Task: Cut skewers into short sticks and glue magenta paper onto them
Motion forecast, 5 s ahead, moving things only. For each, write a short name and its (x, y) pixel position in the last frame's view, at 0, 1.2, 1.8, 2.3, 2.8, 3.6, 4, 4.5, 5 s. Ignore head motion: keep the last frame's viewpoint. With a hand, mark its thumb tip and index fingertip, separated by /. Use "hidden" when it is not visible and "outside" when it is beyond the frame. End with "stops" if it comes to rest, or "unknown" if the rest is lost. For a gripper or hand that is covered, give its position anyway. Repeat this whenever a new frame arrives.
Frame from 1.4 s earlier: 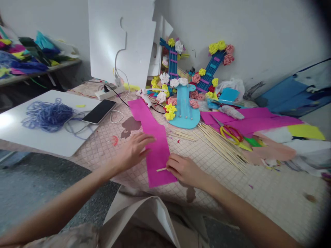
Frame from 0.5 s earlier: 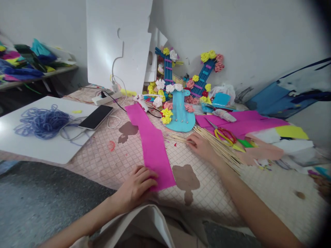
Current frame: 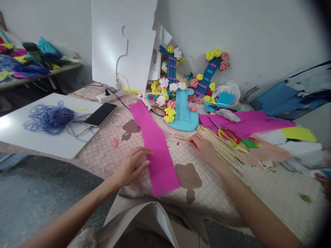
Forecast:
long magenta paper strip: (155, 145) (154, 142) (154, 138) (158, 142) (157, 141) (158, 137) (159, 142) (159, 137) (164, 134)
scissors with yellow and red handles: (225, 134) (225, 134) (225, 132) (225, 132) (226, 138) (217, 147) (218, 148) (226, 145) (230, 155)
left hand: (149, 162)/(154, 156) (156, 190)/(168, 180) (171, 182)/(176, 182) (179, 194)/(188, 186) (168, 186)/(175, 171) (169, 154)/(172, 154) (182, 168)/(187, 166) (185, 157)/(186, 156) (194, 147)/(194, 148)
right hand: (189, 143)/(188, 145) (196, 148)/(194, 148) (224, 134)/(228, 133) (223, 134)/(228, 133) (222, 143)/(224, 137) (217, 151)/(219, 144) (218, 151)/(220, 145) (217, 148)/(219, 148) (221, 156)/(221, 157)

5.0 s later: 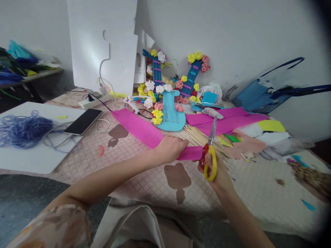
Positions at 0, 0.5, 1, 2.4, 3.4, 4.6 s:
long magenta paper strip: (152, 136) (155, 140) (159, 143) (145, 153) (135, 144) (132, 144)
scissors with yellow and red handles: (210, 152) (215, 154) (210, 141) (197, 154) (193, 155) (185, 167)
left hand: (181, 147)/(181, 147) (172, 149)/(174, 149) (160, 143)/(161, 141) (139, 147)/(140, 140) (131, 133)/(133, 126) (140, 189)/(144, 183)
right hand: (204, 154)/(206, 154) (202, 161)/(210, 158) (199, 150)/(205, 145) (189, 161)/(194, 157) (187, 163)/(192, 159) (192, 176)/(192, 177)

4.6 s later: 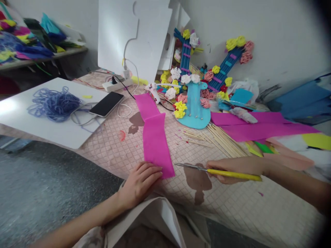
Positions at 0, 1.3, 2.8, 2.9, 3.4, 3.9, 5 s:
long magenta paper strip: (155, 135) (154, 134) (155, 137) (155, 137) (155, 132) (155, 137) (165, 137)
scissors with yellow and red handles: (215, 172) (219, 166) (209, 175) (209, 175) (210, 166) (181, 160) (207, 146)
left hand: (159, 181)/(164, 176) (154, 155)/(156, 158) (155, 183)/(160, 178) (155, 183)/(160, 178) (152, 172)/(154, 172) (158, 183)/(162, 182) (181, 155)/(181, 151)
right hand: (218, 181)/(217, 182) (216, 173)/(215, 166) (206, 181)/(204, 170) (206, 183)/(204, 168) (206, 174)/(207, 172) (171, 171)/(179, 164) (199, 160)/(199, 152)

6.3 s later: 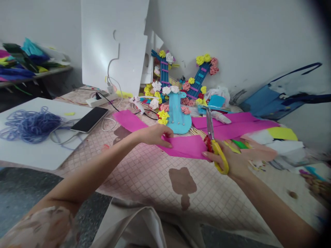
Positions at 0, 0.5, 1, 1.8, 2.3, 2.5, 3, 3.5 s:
long magenta paper strip: (160, 139) (158, 142) (162, 138) (166, 141) (166, 140) (164, 141) (154, 155) (155, 155)
scissors with yellow and red handles: (213, 143) (203, 131) (212, 134) (226, 133) (224, 133) (221, 134) (203, 140) (204, 139)
left hand: (172, 147)/(168, 143) (177, 139)/(178, 126) (176, 138)/(179, 132) (158, 143)/(163, 130) (157, 134)/(154, 133) (149, 135)/(145, 134) (166, 144)/(165, 129) (185, 139)/(180, 138)
right hand: (201, 154)/(207, 147) (193, 141)/(198, 133) (202, 143)/(206, 136) (212, 141)/(219, 141) (210, 143)/(216, 140) (208, 142)/(211, 137) (195, 146)/(200, 139) (195, 145)/(201, 139)

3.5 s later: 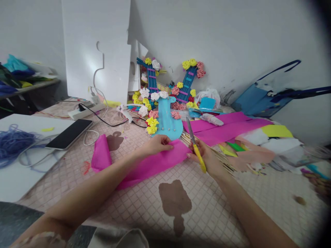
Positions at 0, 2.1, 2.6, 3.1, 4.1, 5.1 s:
scissors with yellow and red handles: (195, 147) hidden (209, 177) (209, 178) (208, 179) (204, 177)
left hand: (175, 148)/(170, 148) (169, 150)/(165, 147) (169, 151)/(165, 148) (169, 151)/(166, 148) (169, 152)/(167, 148) (171, 155)/(166, 151)

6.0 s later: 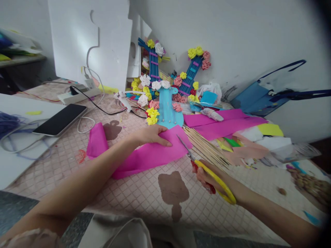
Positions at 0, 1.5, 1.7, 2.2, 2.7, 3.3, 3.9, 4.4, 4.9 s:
left hand: (173, 147)/(167, 143) (176, 144)/(170, 146) (177, 145)/(169, 147) (176, 146)/(171, 148) (175, 146)/(171, 148) (177, 147)/(174, 149) stops

